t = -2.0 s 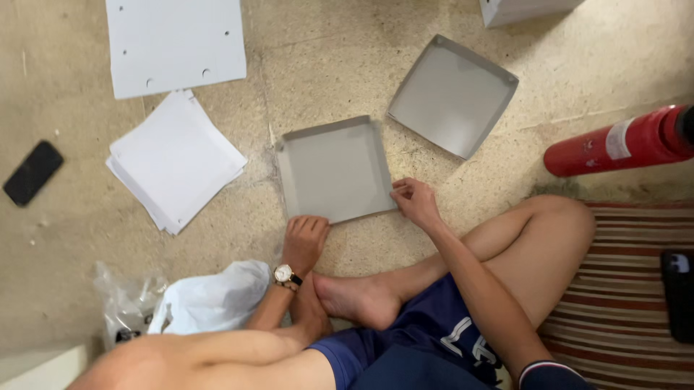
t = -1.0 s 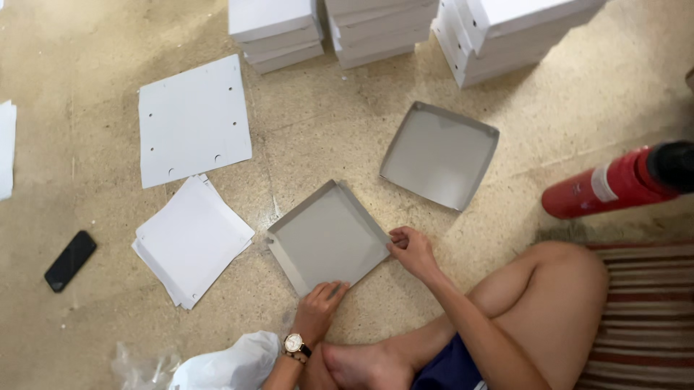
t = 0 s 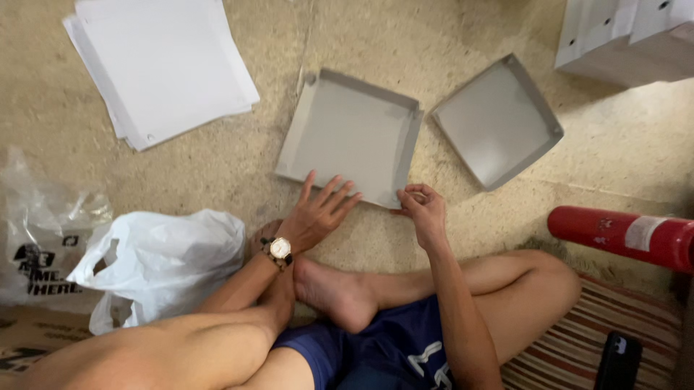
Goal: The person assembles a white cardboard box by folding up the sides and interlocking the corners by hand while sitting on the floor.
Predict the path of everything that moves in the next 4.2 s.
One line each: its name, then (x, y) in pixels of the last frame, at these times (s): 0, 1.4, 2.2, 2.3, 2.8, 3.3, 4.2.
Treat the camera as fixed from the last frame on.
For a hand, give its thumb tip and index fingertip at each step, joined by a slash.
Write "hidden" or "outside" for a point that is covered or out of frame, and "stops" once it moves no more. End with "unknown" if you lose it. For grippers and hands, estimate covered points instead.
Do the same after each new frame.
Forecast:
gray-lined cardboard box tray: (350, 139) (340, 129) stops
left hand: (344, 211)/(362, 195) (368, 203)/(366, 191) (365, 204)/(372, 189) (365, 204)/(373, 190) (362, 207)/(373, 192) stops
right hand: (398, 193)/(403, 191) (369, 203)/(378, 189) (367, 203)/(377, 189) (367, 203)/(376, 190) (369, 203)/(379, 191) (367, 201)/(377, 189) (369, 209)/(375, 192)

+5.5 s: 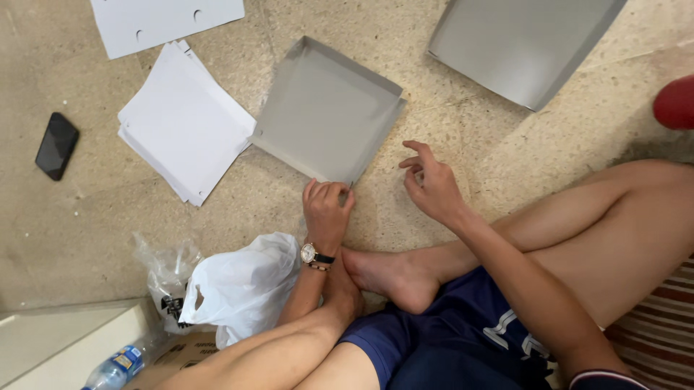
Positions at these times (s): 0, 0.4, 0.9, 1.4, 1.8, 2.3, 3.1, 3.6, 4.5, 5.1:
gray-lined cardboard box tray: (326, 114) (327, 116) (336, 111) (351, 127) (360, 142) (346, 151) (337, 155) (337, 157) (341, 160) (363, 89)
left hand: (351, 192)/(348, 190) (347, 196)/(344, 193) (338, 192)/(337, 195) (355, 207)/(355, 207) (393, 213)/(384, 203) (419, 144)/(423, 129) (399, 147)/(402, 135) (402, 152)/(399, 136) (408, 154)/(397, 134) (398, 159)/(404, 150)
right hand: (409, 179)/(404, 146) (412, 180)/(406, 149) (417, 168)/(412, 138) (419, 151)/(423, 148) (432, 139)/(435, 133) (414, 152)/(416, 141) (404, 155)/(404, 147) (404, 157)/(404, 147) (411, 166)/(403, 146) (434, 154)/(434, 128)

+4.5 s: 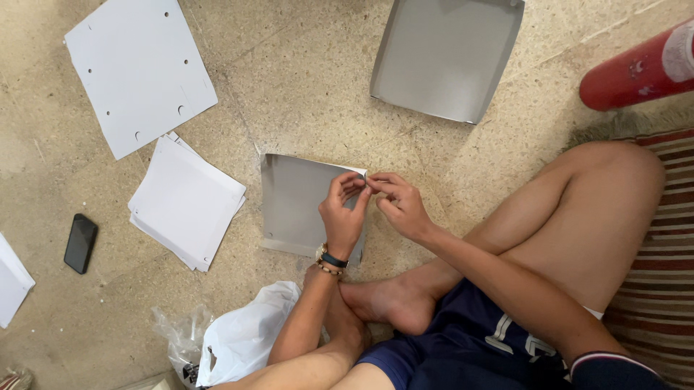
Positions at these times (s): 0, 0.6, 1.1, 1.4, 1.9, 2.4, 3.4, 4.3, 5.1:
gray-lined cardboard box tray: (312, 206) (319, 141) (312, 166) (318, 162) (306, 168) (308, 177) stops
left hand: (369, 188)/(356, 173) (366, 193)/(368, 184) (348, 223)/(352, 225) (296, 234)/(308, 232) (366, 214)/(354, 198) (363, 221)/(357, 206) (364, 218)/(358, 205) (363, 219)/(356, 207) (363, 219)/(358, 212)
right hand: (377, 197)/(366, 181) (395, 182)/(390, 160) (395, 176)/(393, 156) (392, 176)/(396, 151) (374, 195)/(372, 188) (374, 205)/(374, 205) (367, 210)/(367, 208) (363, 216)/(361, 216) (363, 214)/(366, 212)

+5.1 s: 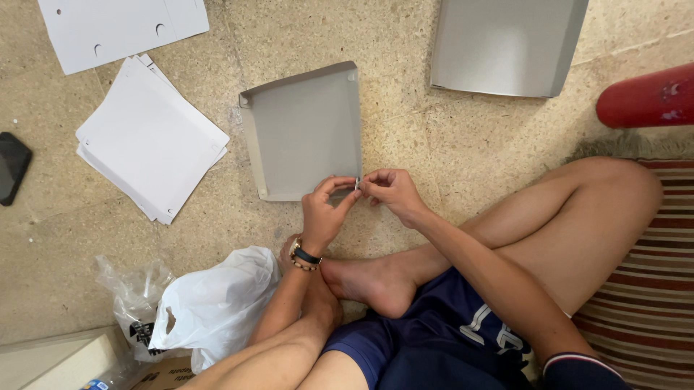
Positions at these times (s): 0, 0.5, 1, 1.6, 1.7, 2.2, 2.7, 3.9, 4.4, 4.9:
gray-lined cardboard box tray: (304, 133) (303, 133) (303, 133) (305, 135) (304, 135) (298, 133) (295, 134) (296, 151) (303, 159) (302, 161)
left hand: (361, 191)/(356, 182) (362, 192)/(356, 183) (360, 192)/(357, 184) (352, 185)/(357, 180) (353, 186)/(357, 181) (350, 188)/(352, 185) (351, 188)/(352, 184) (354, 198)/(351, 200) stops
right hand: (358, 186)/(360, 185) (358, 187)/(360, 183) (358, 188)/(359, 185) (361, 184)/(361, 182) (360, 185)/(361, 182) (357, 188)/(357, 185) (358, 188)/(358, 184) (360, 195)/(358, 191) (365, 202)/(366, 198) (366, 197)/(366, 196)

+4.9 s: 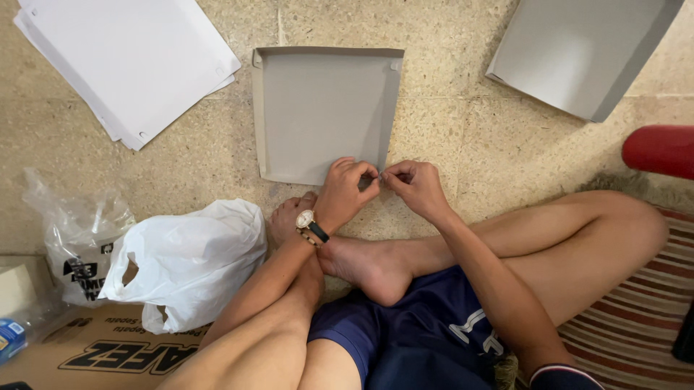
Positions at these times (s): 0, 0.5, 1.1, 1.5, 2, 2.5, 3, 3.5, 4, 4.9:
gray-lined cardboard box tray: (324, 116) (324, 116) (322, 110) (327, 107) (335, 115) (350, 108) (350, 108) (350, 110) (342, 101) (343, 94)
left hand: (379, 180)/(376, 177) (377, 178)/(372, 175) (377, 176)/(374, 173) (379, 179)/(377, 175) (378, 189)/(371, 183) (371, 201)/(359, 193) (367, 200)/(355, 192) (372, 201)/(359, 193) (370, 183)/(364, 180) (380, 181)/(381, 171)
right hand: (384, 175)/(383, 173) (384, 173)/(380, 176) (381, 177)/(378, 173) (380, 181)/(378, 175) (387, 173)/(386, 172) (375, 193)/(385, 197) (373, 191)/(381, 197) (374, 190)/(382, 196) (381, 182)/(385, 175) (383, 187)/(383, 181)

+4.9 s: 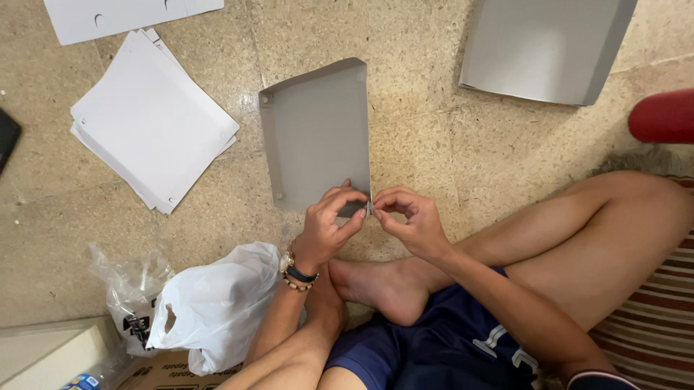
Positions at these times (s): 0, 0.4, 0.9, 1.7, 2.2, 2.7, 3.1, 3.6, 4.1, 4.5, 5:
gray-lined cardboard box tray: (320, 139) (314, 139) (318, 137) (314, 141) (320, 135) (321, 136) (335, 133) (362, 126) (362, 126) (389, 129) (391, 131)
left hand: (367, 209)/(366, 199) (367, 210)/(365, 200) (370, 205)/(358, 208) (373, 203)/(367, 186) (378, 205)/(371, 191) (379, 203)/(375, 187) (374, 208)/(373, 200) (369, 209)/(363, 211) (369, 209)/(364, 211) (371, 212)/(366, 214) (366, 218)/(357, 211)
right hand: (373, 214)/(373, 208) (371, 214)/(369, 210) (378, 209)/(380, 204) (386, 194)/(385, 195) (386, 193)/(385, 195) (386, 196)/(383, 195) (386, 202)/(378, 193) (373, 209)/(375, 210) (369, 213)/(372, 209) (380, 207)/(381, 205) (372, 206)/(374, 207)

